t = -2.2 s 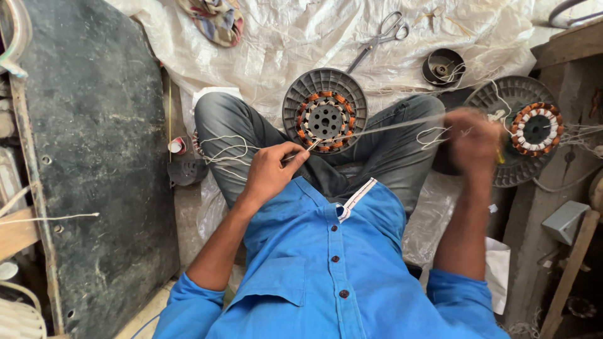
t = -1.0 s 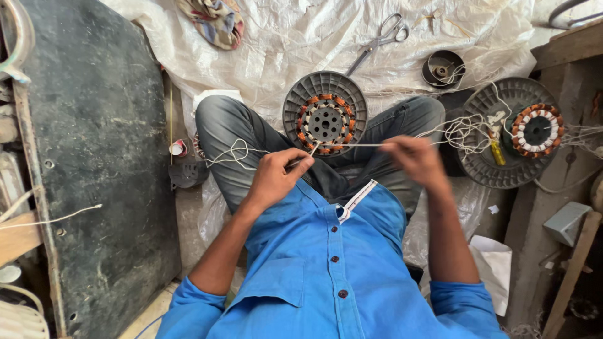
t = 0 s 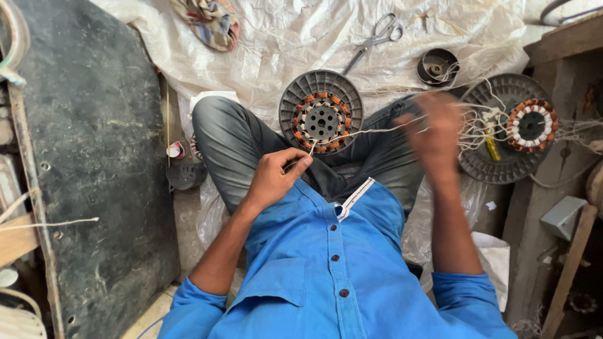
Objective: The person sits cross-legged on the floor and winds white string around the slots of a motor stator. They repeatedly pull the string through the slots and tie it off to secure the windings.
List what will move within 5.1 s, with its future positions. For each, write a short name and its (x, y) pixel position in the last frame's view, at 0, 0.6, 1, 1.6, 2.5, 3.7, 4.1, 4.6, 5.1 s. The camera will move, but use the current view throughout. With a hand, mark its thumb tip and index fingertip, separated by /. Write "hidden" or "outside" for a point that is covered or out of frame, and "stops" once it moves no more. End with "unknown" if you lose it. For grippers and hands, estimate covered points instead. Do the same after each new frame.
white string: (367, 132) (370, 126) (389, 124) (388, 127) (395, 123) (395, 131) (395, 121) (401, 156) (385, 155)
left hand: (310, 161)/(308, 157) (310, 155)/(316, 147) (318, 136)/(322, 123) (319, 152)/(323, 141) (320, 152)/(320, 142) (322, 160)/(320, 138) (322, 159)/(319, 140) (316, 157)/(318, 139) (314, 155)/(316, 138)
right hand: (407, 123)/(421, 106) (394, 121)/(398, 114) (323, 157)/(325, 148) (332, 156)/(336, 151) (326, 131)/(331, 125) (351, 146)/(360, 133) (455, 108)/(473, 95) (346, 180)/(342, 172) (323, 174)/(322, 171)

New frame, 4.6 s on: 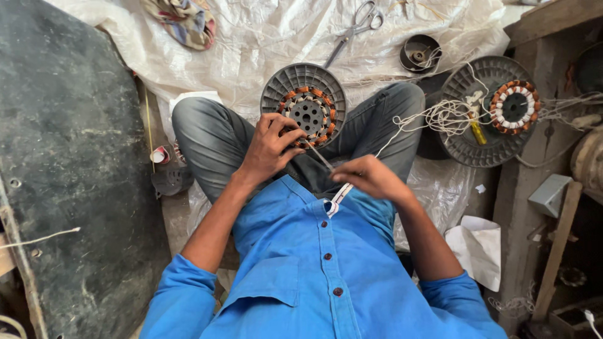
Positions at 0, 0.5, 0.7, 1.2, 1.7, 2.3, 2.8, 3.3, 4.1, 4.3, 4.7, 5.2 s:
white string: (386, 145) (370, 145) (368, 137) (377, 151) (381, 144) (364, 143) (367, 146) (349, 147) (393, 139) (395, 140) (392, 141) (388, 139)
left hand: (301, 152)/(302, 133) (299, 150)/(299, 133) (295, 142)/(292, 128) (299, 152)/(300, 138) (301, 159)/(303, 145) (308, 205)/(308, 192) (294, 170)/(294, 161) (304, 172)/(305, 159) (307, 165)/(299, 165) (300, 168)/(292, 168) (294, 159)/(288, 160) (305, 154)/(288, 153)
right hand: (334, 173)/(329, 165) (308, 169)/(307, 167) (300, 170)/(300, 170) (296, 173)/(295, 175) (295, 190)/(301, 181) (408, 107)/(413, 105) (406, 113)/(413, 108) (369, 135)/(373, 129) (319, 150)/(318, 144) (325, 131)/(324, 126) (312, 121)/(314, 117) (312, 122)/(315, 117)

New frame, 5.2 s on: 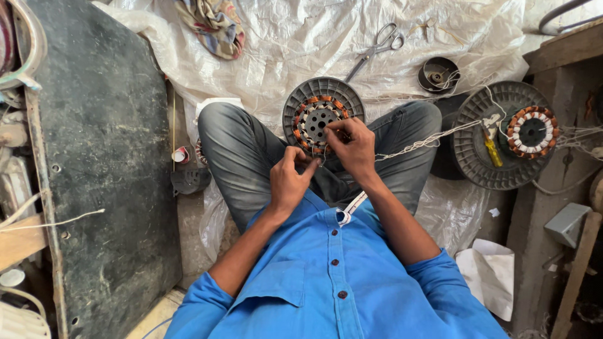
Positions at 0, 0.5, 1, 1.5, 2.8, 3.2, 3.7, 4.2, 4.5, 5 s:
white string: (400, 152) (400, 153) (401, 153) (401, 151) (398, 152) (398, 154) (392, 155) (397, 152) (377, 156) (369, 157)
left hand: (319, 161)/(303, 158) (305, 157)/(300, 154) (301, 154)/(299, 147) (298, 152)/(296, 146) (320, 153)/(314, 152) (314, 158)/(297, 152) (306, 150)/(303, 147) (315, 155)/(315, 148) (320, 169)/(318, 162) (311, 189)/(317, 194)
right hand: (328, 131)/(331, 126) (328, 131)/(330, 128) (331, 135)/(333, 132) (327, 135)/(331, 131) (330, 147)/(336, 148) (333, 132)/(337, 134) (321, 134)/(326, 132) (321, 137)/(325, 129) (312, 199)/(311, 189) (332, 225)/(330, 210)

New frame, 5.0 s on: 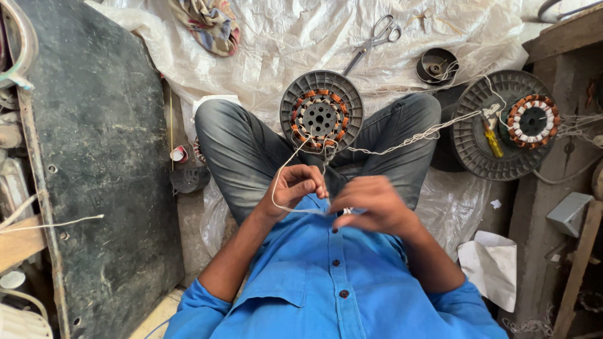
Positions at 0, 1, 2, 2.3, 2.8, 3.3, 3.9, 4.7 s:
white string: (372, 152) (359, 160) (366, 125) (389, 123) (396, 107) (357, 134) (352, 126) (386, 114)
left hand: (312, 186)/(318, 190) (311, 159)/(326, 160) (311, 165)/(321, 164) (307, 164)/(318, 165) (310, 167)/(319, 166) (310, 171)/(319, 168) (219, 228)/(252, 219) (279, 179)/(289, 181)
right hand: (335, 221)/(332, 206) (376, 125)/(392, 112) (410, 115)/(403, 120) (452, 92)/(473, 73) (492, 72)/(482, 71) (381, 130)/(381, 132) (437, 101)/(441, 99) (518, 74)/(515, 78)

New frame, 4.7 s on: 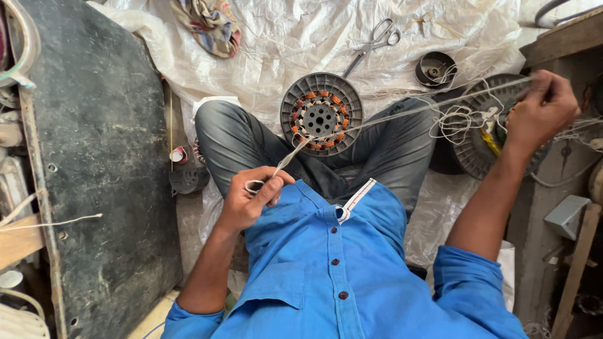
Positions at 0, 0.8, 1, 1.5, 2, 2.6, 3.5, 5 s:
white string: (386, 119) (377, 132) (345, 139) (369, 126) (384, 129) (407, 130) (397, 131) (401, 131)
left hand: (280, 181)/(291, 184) (300, 188)/(306, 188) (305, 195)/(310, 194) (303, 197)/(309, 194) (289, 187)/(301, 182) (329, 138)/(337, 134) (306, 147)/(318, 138) (310, 147)/(315, 136)
right hand: (516, 82)/(514, 85) (431, 103)/(451, 81) (360, 158)/(368, 155) (402, 119)/(424, 90) (464, 97)/(466, 93) (320, 152)/(320, 142) (323, 152)/(326, 147) (335, 127)/(342, 116)

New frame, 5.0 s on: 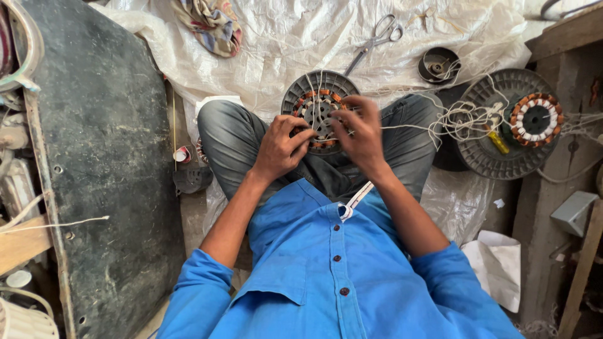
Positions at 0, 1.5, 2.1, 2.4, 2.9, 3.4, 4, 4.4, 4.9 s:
white string: (400, 126) (359, 132) (393, 171) (394, 164) (410, 160) (401, 159) (377, 164) (292, 127) (319, 149)
left hand: (308, 145)/(313, 134) (317, 153)/(314, 134) (310, 142)/(310, 135) (311, 143)/(313, 135) (315, 192)/(322, 183) (323, 210)/(324, 185) (299, 207)/(293, 173) (134, 101)/(129, 101) (278, 156)/(283, 154)
right hand: (333, 124)/(339, 113) (368, 135)/(386, 105) (329, 198)/(323, 188) (312, 199)/(305, 190) (346, 184)/(346, 179) (334, 194)/(337, 188) (321, 199)/(320, 190) (377, 146)/(380, 143) (357, 152)/(360, 148)

